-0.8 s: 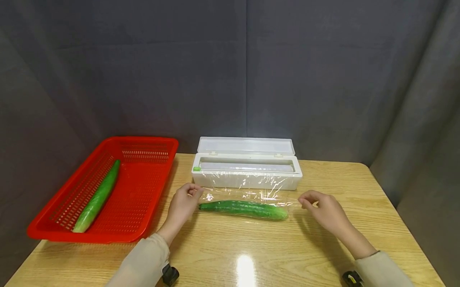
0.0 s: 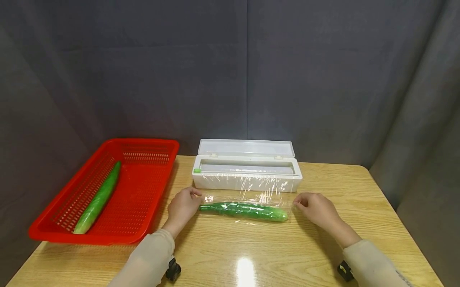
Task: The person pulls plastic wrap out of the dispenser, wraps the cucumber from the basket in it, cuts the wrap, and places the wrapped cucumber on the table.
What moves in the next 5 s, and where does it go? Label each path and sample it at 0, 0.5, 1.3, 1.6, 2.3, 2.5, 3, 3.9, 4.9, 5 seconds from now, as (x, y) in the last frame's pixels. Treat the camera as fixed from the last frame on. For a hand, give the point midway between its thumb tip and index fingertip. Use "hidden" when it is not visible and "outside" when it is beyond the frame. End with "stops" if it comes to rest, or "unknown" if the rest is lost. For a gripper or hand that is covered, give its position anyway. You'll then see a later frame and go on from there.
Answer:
left hand: (205, 193) (206, 194) (215, 199) (214, 206) (214, 206) (214, 205) (214, 204) (214, 199) stops
right hand: (292, 200) (294, 199) (281, 206) (280, 210) (278, 212) (278, 210) (278, 203) stops

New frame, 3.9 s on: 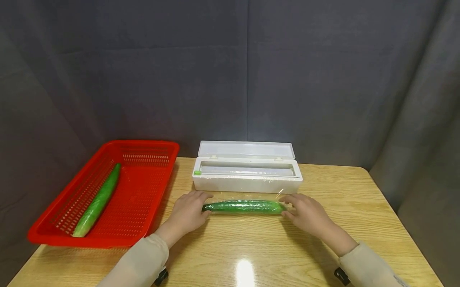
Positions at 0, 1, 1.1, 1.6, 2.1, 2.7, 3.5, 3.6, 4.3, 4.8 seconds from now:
right hand: (279, 204) (276, 204) (276, 203) (275, 199) (275, 200) (276, 200) (279, 193) (282, 191) (297, 178) (299, 175)

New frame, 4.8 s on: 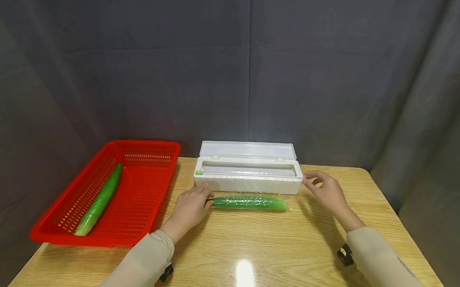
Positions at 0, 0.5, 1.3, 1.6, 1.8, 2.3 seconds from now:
left hand: (215, 197) (214, 198) (212, 190) (209, 181) (206, 178) (206, 171)
right hand: (301, 175) (298, 173) (291, 175) stops

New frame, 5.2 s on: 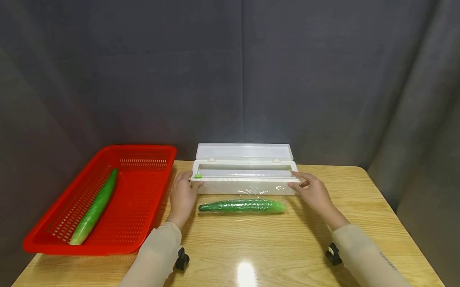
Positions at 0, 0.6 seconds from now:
right hand: (288, 176) (264, 169)

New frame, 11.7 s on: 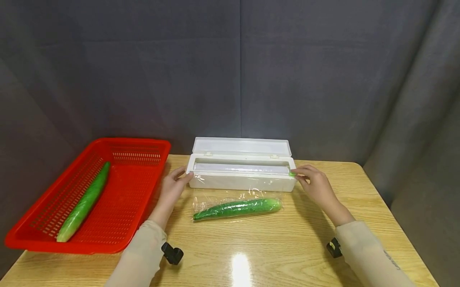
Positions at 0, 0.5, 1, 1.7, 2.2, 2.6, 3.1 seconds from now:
clear plastic wrap sheet: (239, 198) (239, 198) (240, 196) (240, 202) (240, 206) (241, 209) (241, 211)
left hand: (192, 169) (194, 177) (199, 175) (198, 184) (198, 203) (198, 221) (200, 226)
right hand: (292, 173) (294, 169) (283, 170) (289, 183) (292, 196) (292, 205) (290, 213)

